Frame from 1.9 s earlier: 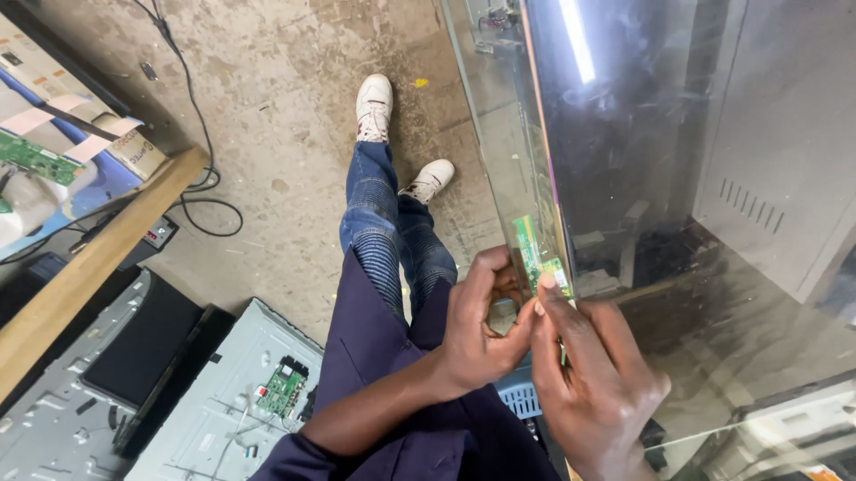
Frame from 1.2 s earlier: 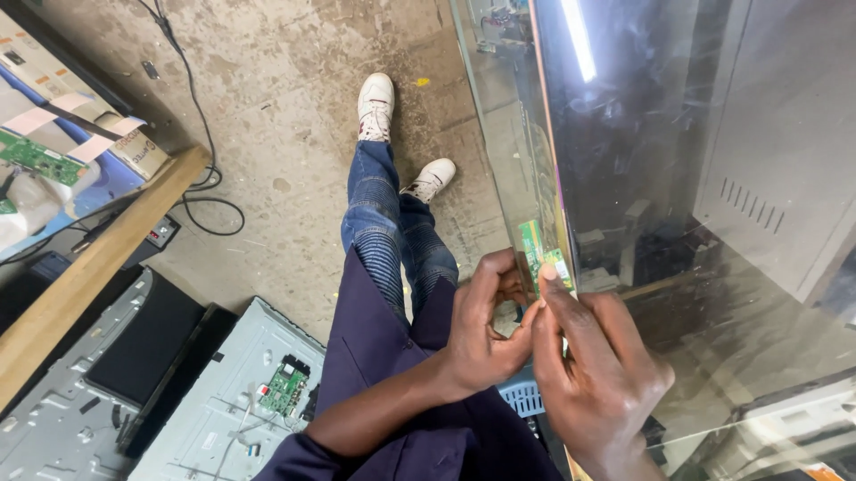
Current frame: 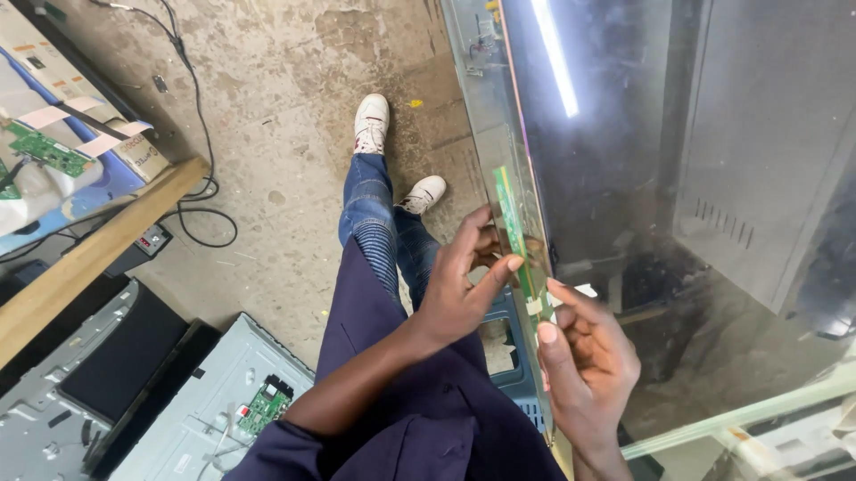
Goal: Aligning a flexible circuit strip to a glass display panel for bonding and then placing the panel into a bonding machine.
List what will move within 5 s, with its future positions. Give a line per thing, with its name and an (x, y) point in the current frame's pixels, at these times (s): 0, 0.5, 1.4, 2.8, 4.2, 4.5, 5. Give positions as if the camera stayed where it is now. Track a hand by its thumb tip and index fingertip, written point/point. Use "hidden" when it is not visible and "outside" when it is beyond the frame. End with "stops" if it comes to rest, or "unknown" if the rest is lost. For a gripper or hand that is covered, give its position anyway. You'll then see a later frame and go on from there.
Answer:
green circuit board strip: (546, 327) (519, 429) (535, 250) (531, 237) (526, 226) stops
left hand: (519, 257)/(510, 204) (510, 378)/(515, 360) (514, 247)/(508, 206) stops
right hand: (545, 326)/(555, 285) (509, 375)/(480, 348) (533, 253)/(525, 235) (521, 239)/(518, 224) (518, 231)/(512, 216) (516, 238)/(516, 221) (519, 235)/(517, 223)

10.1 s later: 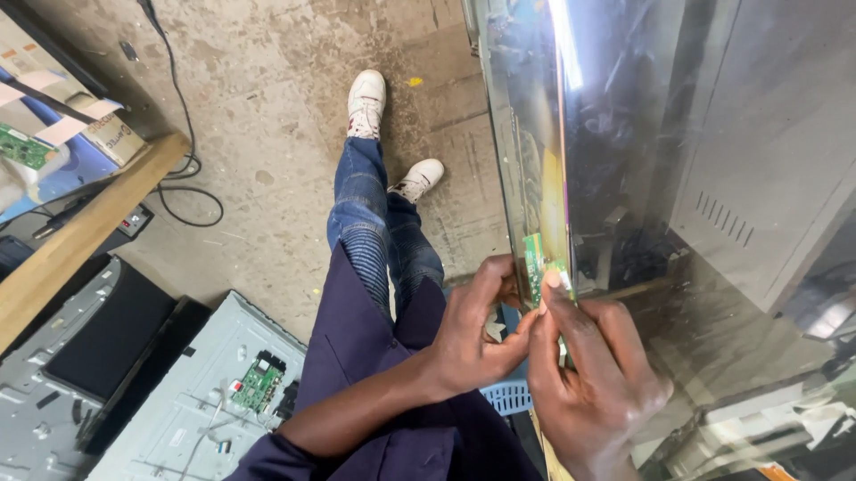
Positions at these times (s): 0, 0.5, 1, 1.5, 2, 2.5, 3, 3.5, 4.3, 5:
green circuit board strip: (562, 289) (563, 286) (562, 288) (563, 285) (563, 282) (563, 284) (563, 286) (564, 289) (573, 342) (573, 350)
right hand: (549, 294)/(545, 287) (553, 287)/(545, 287) (552, 291)/(544, 291) (553, 285)/(546, 286) (555, 286)/(546, 284) (554, 286)/(548, 282) (554, 291)/(548, 287) (553, 290)/(548, 289) (563, 343)/(588, 307) (558, 335)/(571, 301)

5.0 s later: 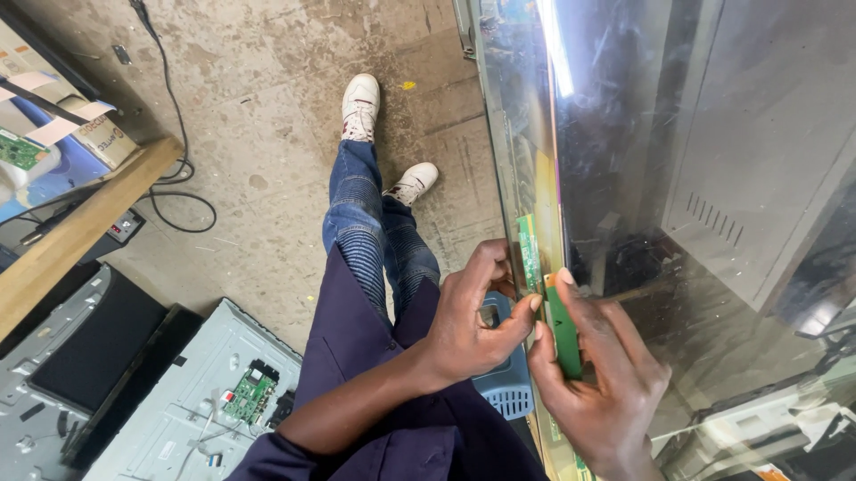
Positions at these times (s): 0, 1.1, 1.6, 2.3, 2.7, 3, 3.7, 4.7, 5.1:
green circuit board strip: (564, 331) (557, 303) (557, 301) (554, 285) (555, 280) (555, 281) (557, 276) stops
right hand: (550, 318)/(562, 282) (552, 303)/(540, 289) (549, 301)/(540, 288) (544, 292)/(537, 274) (542, 290)/(537, 269) (543, 296)/(540, 274) (550, 288)/(541, 269) stops

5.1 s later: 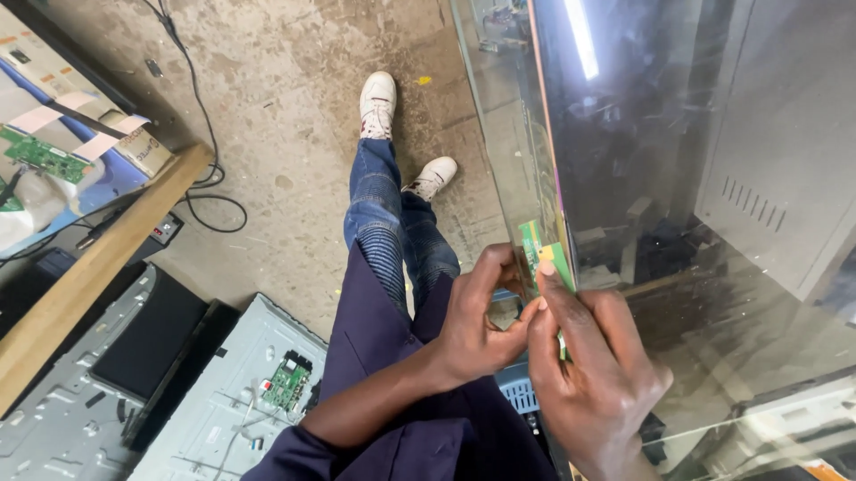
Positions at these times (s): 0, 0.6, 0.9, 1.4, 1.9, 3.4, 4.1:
right hand: (557, 291)/(542, 272) (553, 293)/(543, 277) (554, 286)/(541, 268) (549, 294)/(538, 276) (549, 295)/(538, 277) (554, 301)/(546, 289) (560, 302)/(546, 289)

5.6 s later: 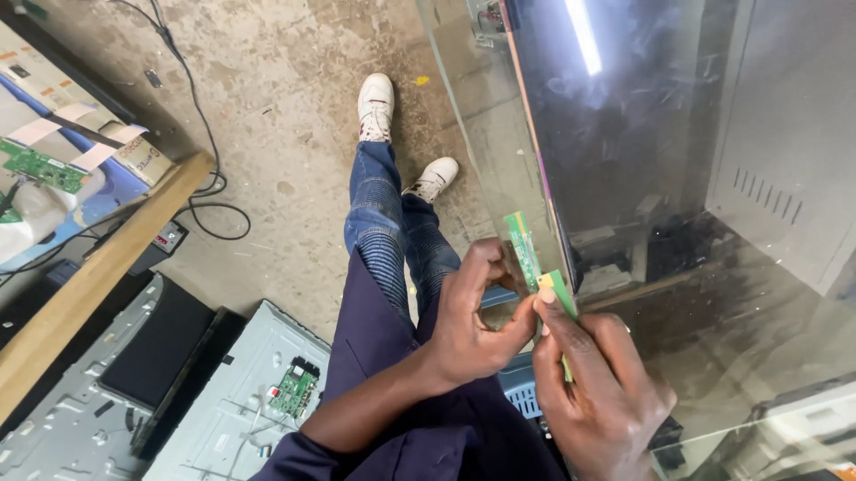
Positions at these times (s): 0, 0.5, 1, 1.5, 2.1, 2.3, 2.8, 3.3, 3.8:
green circuit board strip: (562, 303) (561, 305) (562, 305) (562, 300) (561, 301) (564, 305) (558, 288) (552, 275) (552, 272)
right hand: (564, 315)/(543, 298) (562, 312)/(543, 297) (565, 311)/(547, 298) (565, 308)/(548, 290) (563, 310)/(546, 293) (558, 308)/(543, 296) (547, 296)/(540, 281) (544, 285)/(532, 268) (552, 282)/(530, 266)

